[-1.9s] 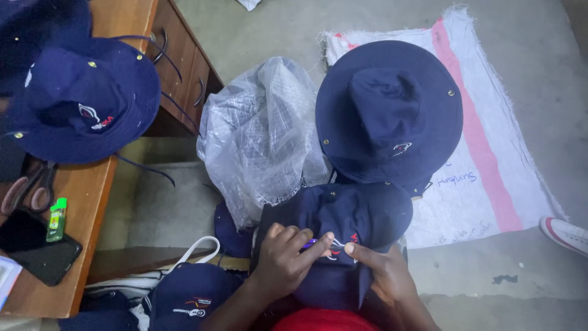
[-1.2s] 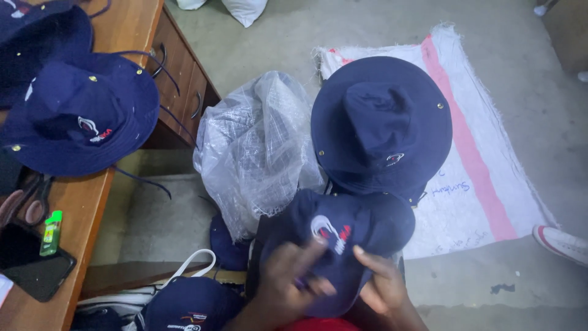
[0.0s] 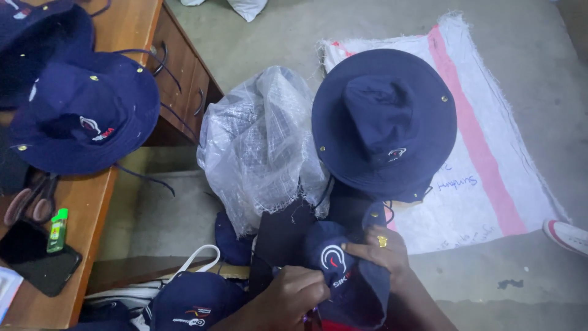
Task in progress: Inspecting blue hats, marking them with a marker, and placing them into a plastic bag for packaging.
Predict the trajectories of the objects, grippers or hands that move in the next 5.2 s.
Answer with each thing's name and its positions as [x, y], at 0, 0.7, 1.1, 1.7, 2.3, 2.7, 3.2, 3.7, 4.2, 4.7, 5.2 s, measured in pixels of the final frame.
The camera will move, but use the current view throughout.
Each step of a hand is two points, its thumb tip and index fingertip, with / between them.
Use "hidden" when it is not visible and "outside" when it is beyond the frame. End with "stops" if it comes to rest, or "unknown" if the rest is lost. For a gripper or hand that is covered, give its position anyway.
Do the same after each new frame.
navy bucket hat with embroidered logo: [342, 267] [328, 246] [336, 234] stops
purple thread snips: [311, 315] [306, 211] [282, 213] [312, 260] stops
left hand: [326, 327]/[320, 301] [316, 209]/[308, 212] [285, 201]/[276, 187] [334, 274]/[334, 246] [329, 270]/[337, 246] [330, 274]/[335, 244] [331, 275]/[337, 244] [332, 270]/[334, 246] [331, 267]/[336, 246] stops
right hand: [362, 262]/[344, 246] [334, 268]/[325, 230] [350, 255]/[346, 229] [355, 261]/[356, 228] [353, 263]/[353, 231] [353, 263]/[353, 234] [354, 263]/[353, 235] [353, 264]/[356, 238] [354, 264]/[353, 236] [352, 264]/[356, 235] [352, 261]/[359, 231]

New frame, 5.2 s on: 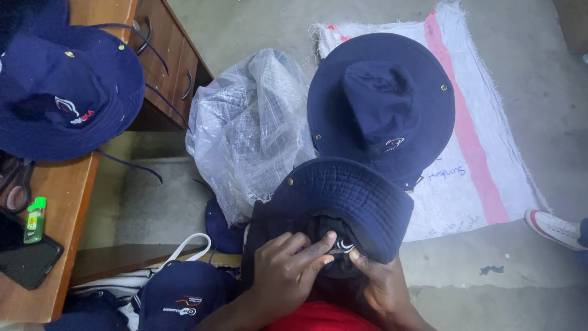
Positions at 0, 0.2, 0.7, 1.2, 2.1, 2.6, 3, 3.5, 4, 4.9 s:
navy bucket hat with embroidered logo: [332, 222] [332, 222] [331, 222] [315, 242] [310, 251] [307, 244] [319, 231] [326, 226] stops
purple thread snips: [310, 250] [310, 249] [309, 250] [265, 207] [336, 306] [326, 302] [299, 256] [317, 255] stops
left hand: [330, 256]/[335, 234] [332, 257]/[336, 234] [331, 259]/[335, 235] [301, 223]/[298, 199] [327, 304]/[332, 300] [332, 310]/[322, 297] [298, 253]/[296, 225] [327, 254]/[312, 226] [327, 253]/[314, 227] [328, 253]/[319, 230]
right hand: [349, 251]/[355, 220] [350, 250]/[352, 221] [348, 252]/[354, 220] [333, 281]/[326, 229] [386, 219]/[356, 249] [328, 227]/[315, 223] [349, 241]/[326, 226] [348, 253]/[329, 232] stops

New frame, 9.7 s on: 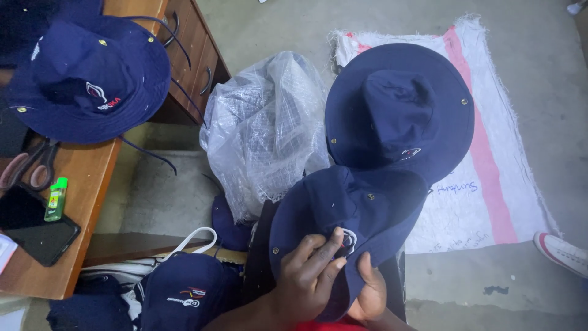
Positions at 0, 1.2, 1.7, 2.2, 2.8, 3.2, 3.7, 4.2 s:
purple thread snips: [333, 256] [329, 254] [329, 255] [321, 252] [314, 251] [311, 252] [310, 244] [314, 244]
left hand: [340, 257]/[339, 231] [336, 256]/[336, 234] [337, 258]/[337, 234] [338, 257]/[337, 236] [325, 249]/[328, 234] [322, 249]/[328, 239] [314, 249]/[323, 238] [322, 251]/[336, 243]
right hand: [366, 255]/[335, 240] [368, 257]/[331, 243] [366, 256]/[329, 242] [365, 257]/[331, 246] [355, 256]/[346, 232] [355, 255]/[346, 232] [353, 247]/[345, 221] [362, 237]/[355, 214]

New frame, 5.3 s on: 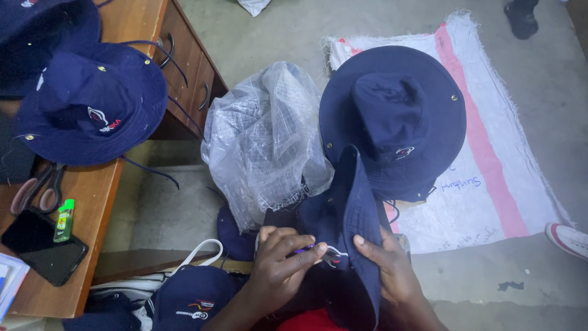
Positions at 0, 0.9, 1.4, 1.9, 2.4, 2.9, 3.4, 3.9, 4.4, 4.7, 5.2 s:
navy bucket hat with embroidered logo: [342, 237] [344, 236] [343, 236] [343, 235] [335, 232] [342, 229] [347, 221] [327, 238] [350, 224] [354, 222] [354, 221]
purple thread snips: [311, 252] [313, 250] [312, 250] [311, 249] [292, 245] [295, 242] [304, 246] [299, 244] [313, 252] stops
left hand: [319, 252]/[325, 247] [321, 256]/[327, 246] [322, 257]/[330, 248] [312, 250]/[327, 248] [319, 243]/[309, 246] [318, 236]/[313, 224] [324, 254]/[324, 230] [315, 234]/[320, 213] [331, 262]/[333, 239] stops
right hand: [356, 238]/[348, 220] [358, 238]/[351, 217] [357, 237]/[350, 218] [356, 235]/[348, 218] [379, 209]/[362, 211] [362, 228]/[353, 219] [354, 236]/[346, 216] [331, 263]/[320, 229] [352, 245]/[343, 226] [355, 240]/[347, 221] [355, 240]/[355, 217]

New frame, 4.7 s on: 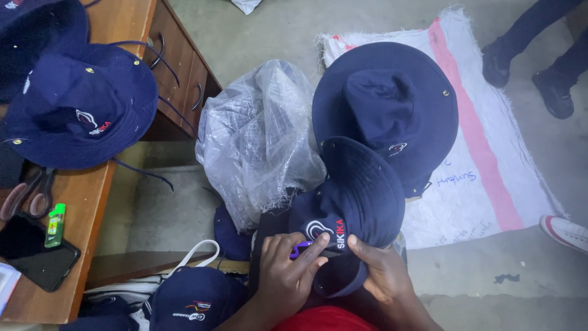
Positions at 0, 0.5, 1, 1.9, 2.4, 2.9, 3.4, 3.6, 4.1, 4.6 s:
right hand: [348, 237]/[341, 218] [348, 237]/[348, 214] [348, 238]/[343, 218] [347, 243]/[345, 219] [347, 244]/[342, 220] [347, 243]/[343, 220] [348, 242]/[351, 214] [348, 242]/[348, 217] [348, 241]/[355, 215] [347, 245]/[350, 218]

